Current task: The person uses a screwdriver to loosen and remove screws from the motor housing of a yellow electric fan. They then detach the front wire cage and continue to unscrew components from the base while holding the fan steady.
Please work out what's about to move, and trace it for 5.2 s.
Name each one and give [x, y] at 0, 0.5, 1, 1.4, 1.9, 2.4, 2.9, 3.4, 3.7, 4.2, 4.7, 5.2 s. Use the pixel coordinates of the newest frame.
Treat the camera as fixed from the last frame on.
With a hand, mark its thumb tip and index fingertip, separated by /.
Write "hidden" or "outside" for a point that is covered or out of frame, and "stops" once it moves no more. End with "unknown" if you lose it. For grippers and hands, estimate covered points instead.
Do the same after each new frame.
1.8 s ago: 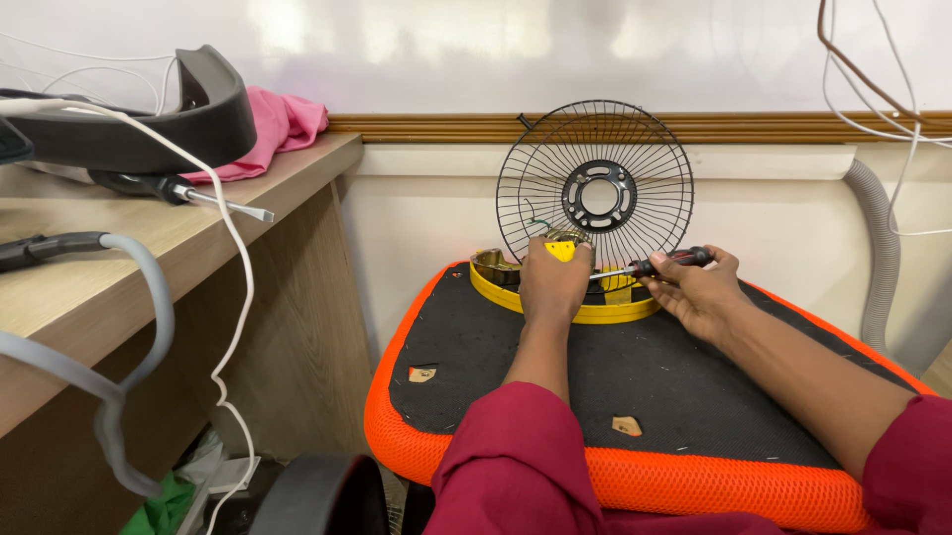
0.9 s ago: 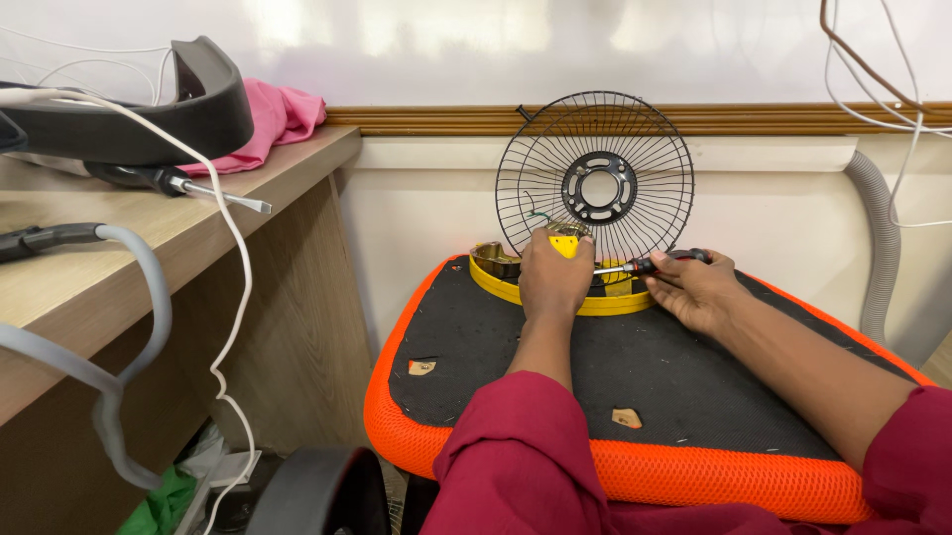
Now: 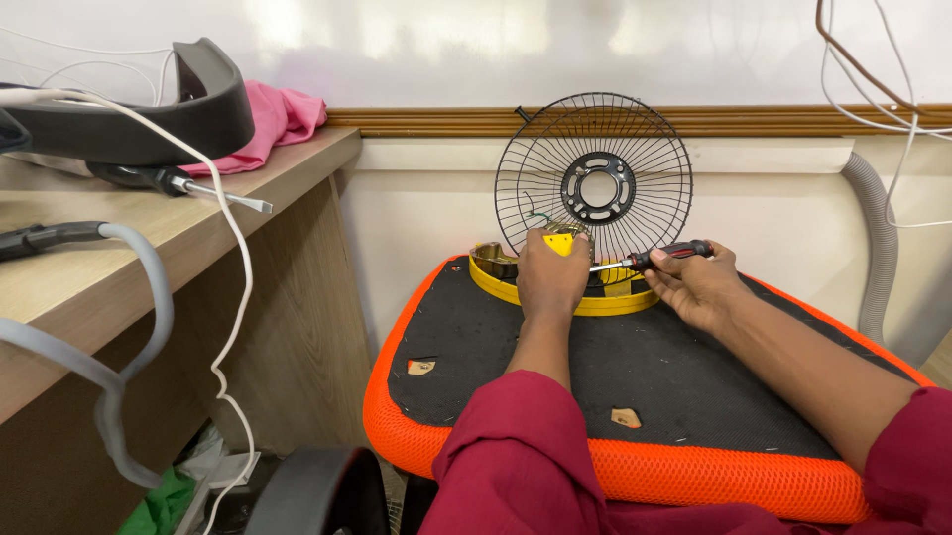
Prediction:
left hand: [583, 237]/[551, 240] [583, 238]/[551, 239] [585, 238]/[550, 237] [584, 240]/[551, 241] [572, 218]/[551, 237] stops
right hand: [658, 256]/[683, 249] [659, 258]/[690, 249] [660, 256]/[678, 255] [661, 255]/[680, 254] [666, 255]/[686, 257] [657, 253]/[684, 255] [663, 262]/[693, 259] [663, 255]/[711, 246] [661, 255]/[701, 245] [662, 259]/[698, 247] [663, 251]/[703, 245] [670, 252]/[678, 255]

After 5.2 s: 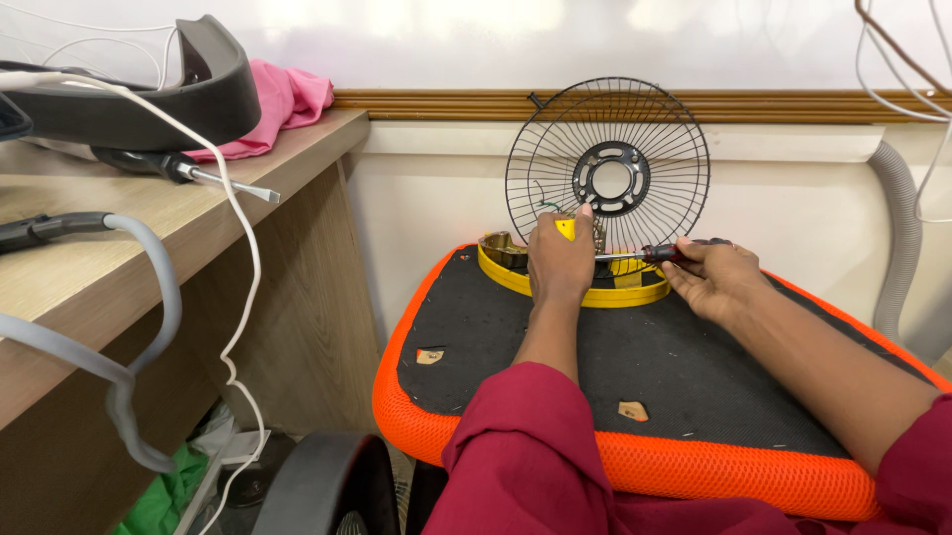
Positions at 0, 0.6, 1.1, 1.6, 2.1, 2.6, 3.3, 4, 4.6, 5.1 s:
black and red screwdriver: [662, 253] [659, 221] [665, 216] [672, 221] [670, 229] [663, 234] [661, 237] [660, 246] stops
left hand: [587, 211]/[565, 225] [546, 195]/[564, 208] [563, 202]/[572, 217] [580, 201]/[569, 223] [584, 206]/[564, 223] [582, 209]/[562, 223] stops
right hand: [684, 242]/[692, 244] [691, 210]/[714, 202] [696, 205]/[741, 185] [698, 208]/[753, 189] [682, 215]/[738, 204] [673, 228]/[725, 214] [672, 231]/[728, 221] [670, 232]/[697, 237] [668, 231]/[675, 239] [670, 233]/[681, 238]

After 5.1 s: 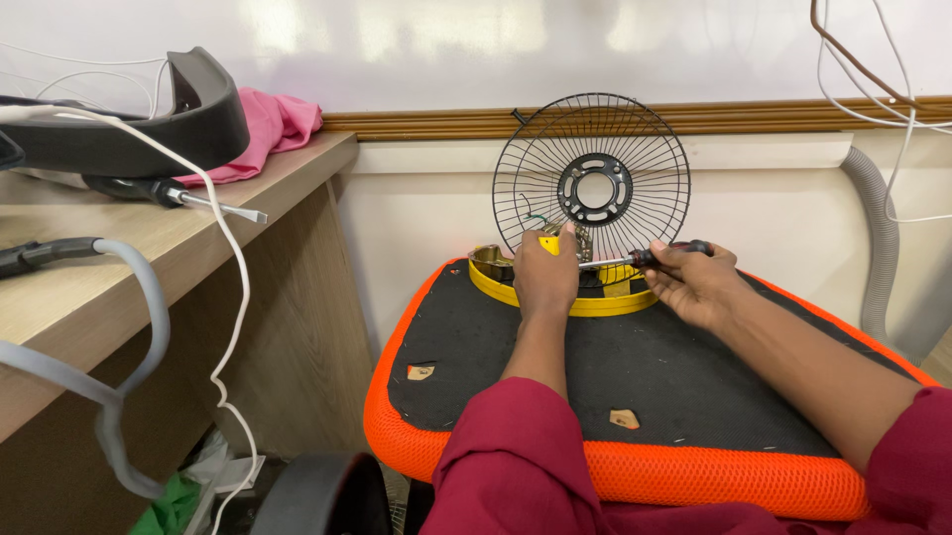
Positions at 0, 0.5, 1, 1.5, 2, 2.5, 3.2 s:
right hand: [656, 245]/[668, 250] [655, 246]/[668, 249] [657, 249]/[685, 248] [657, 252]/[694, 249] [657, 252]/[693, 246] [656, 248]/[707, 232] [656, 244]/[670, 248]

